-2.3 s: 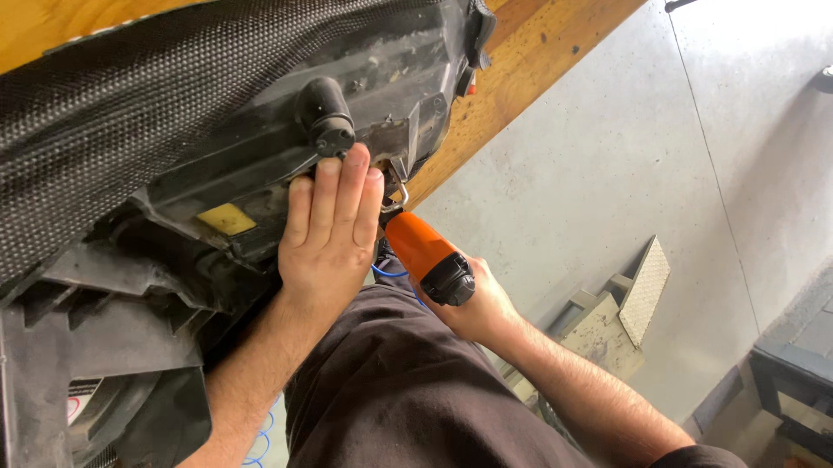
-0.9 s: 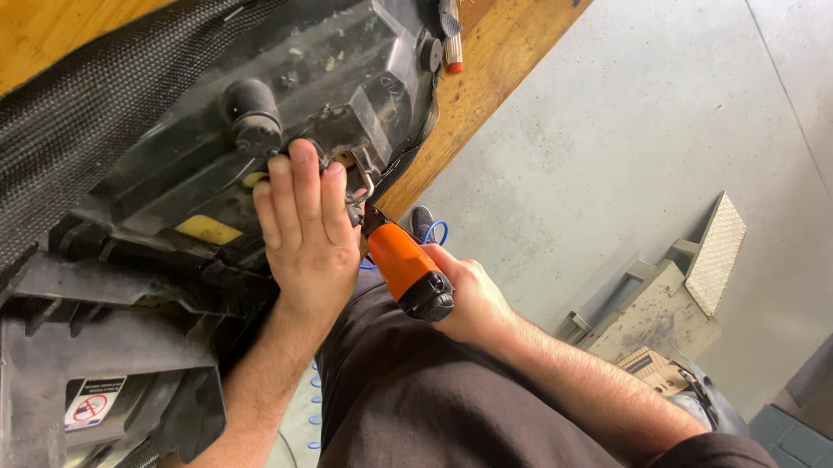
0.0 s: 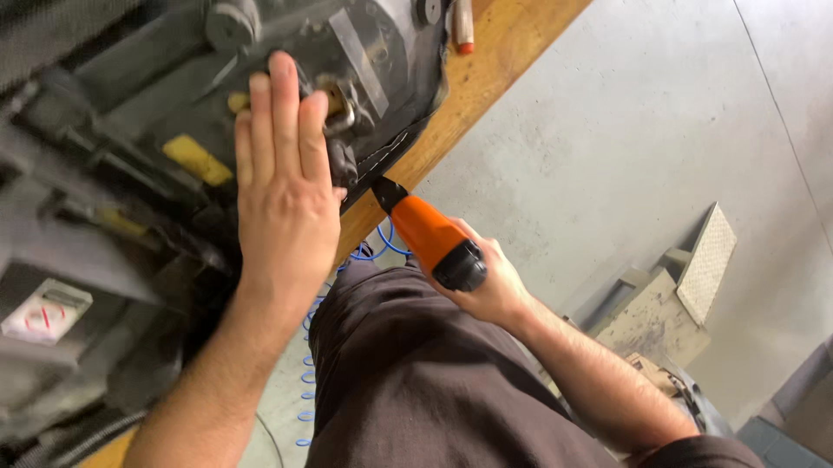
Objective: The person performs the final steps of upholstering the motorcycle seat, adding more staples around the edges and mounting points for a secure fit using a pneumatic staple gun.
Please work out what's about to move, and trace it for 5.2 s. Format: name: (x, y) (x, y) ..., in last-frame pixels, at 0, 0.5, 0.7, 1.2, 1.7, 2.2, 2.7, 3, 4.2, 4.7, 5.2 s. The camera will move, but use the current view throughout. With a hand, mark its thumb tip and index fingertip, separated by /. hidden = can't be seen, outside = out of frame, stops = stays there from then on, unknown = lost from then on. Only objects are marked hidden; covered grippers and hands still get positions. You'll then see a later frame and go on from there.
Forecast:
orange pneumatic staple gun: (433, 241) (422, 257) (417, 250) (410, 240) (401, 245) (394, 242) (522, 214) (561, 182) (710, 222) outside outside
black motorcycle seat: (156, 195) (130, 214) (127, 210) (121, 206) (139, 193) (137, 196) (79, 181) (67, 190) outside (392, 37) (244, 41)
left hand: (343, 192)/(315, 99) (310, 159)/(321, 106) (309, 155)/(320, 105) (314, 153)/(331, 108) (313, 151)/(331, 107) (306, 150)/(328, 105) (316, 177)/(288, 88) (300, 158)/(283, 78) (512, 135)/(542, 56) (506, 217)/(504, 181) (303, 217)/(287, 196)
right hand: (423, 275)/(426, 235) (428, 290)/(416, 245) (420, 283)/(410, 239) (393, 266)/(395, 252) (399, 274)/(394, 245) (391, 269)/(395, 242) (503, 244)/(509, 246) (543, 202)/(533, 221) (748, 177)/(718, 208) unknown

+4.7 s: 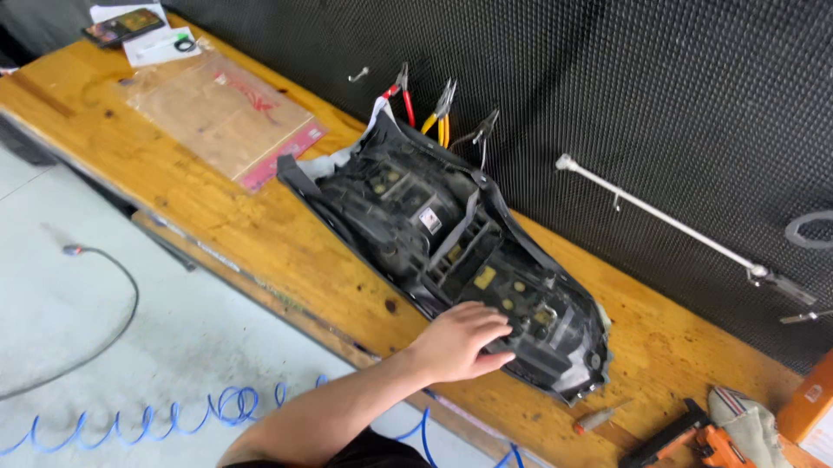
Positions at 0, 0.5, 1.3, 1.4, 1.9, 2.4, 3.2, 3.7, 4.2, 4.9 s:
black motorcycle seat: (449, 247) (374, 241) (155, 229) (150, 231) (235, 279) (245, 307) stops
small red-capped screwdriver: (599, 417) (599, 417) (599, 417) (599, 417) (599, 417) (492, 184) (386, 264) (373, 268) (385, 275) (407, 287)
left hand: (514, 363)/(513, 338) (377, 339)/(373, 323) (136, 467)/(97, 459) (140, 466)/(108, 447) (298, 363)/(280, 379) (354, 348)/(321, 346) (398, 290)/(397, 293) stops

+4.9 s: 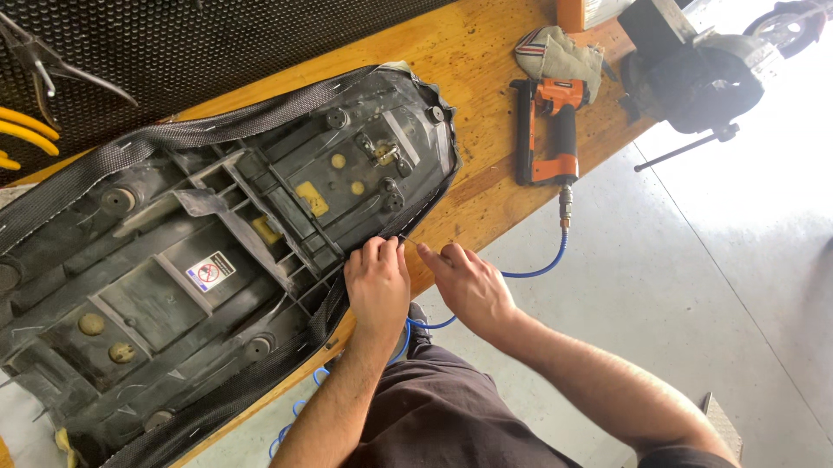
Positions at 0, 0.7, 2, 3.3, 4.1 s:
orange pneumatic staple gun: (549, 130) (549, 130) (549, 130) (457, 272) (450, 265)
black motorcycle seat: (221, 260) (221, 260) (221, 260) (239, 287) (231, 289)
small red-capped screwdriver: (424, 251) (430, 247) (489, 200) stops
left hand: (399, 251)/(394, 250) (401, 251)/(397, 248) (404, 252)/(399, 250) (395, 273)/(393, 258) (389, 275)/(390, 258)
right hand: (443, 276)/(425, 257) (432, 265)/(428, 247) (553, 148)/(584, 129) (466, 299)/(479, 319) (458, 283)/(469, 296)

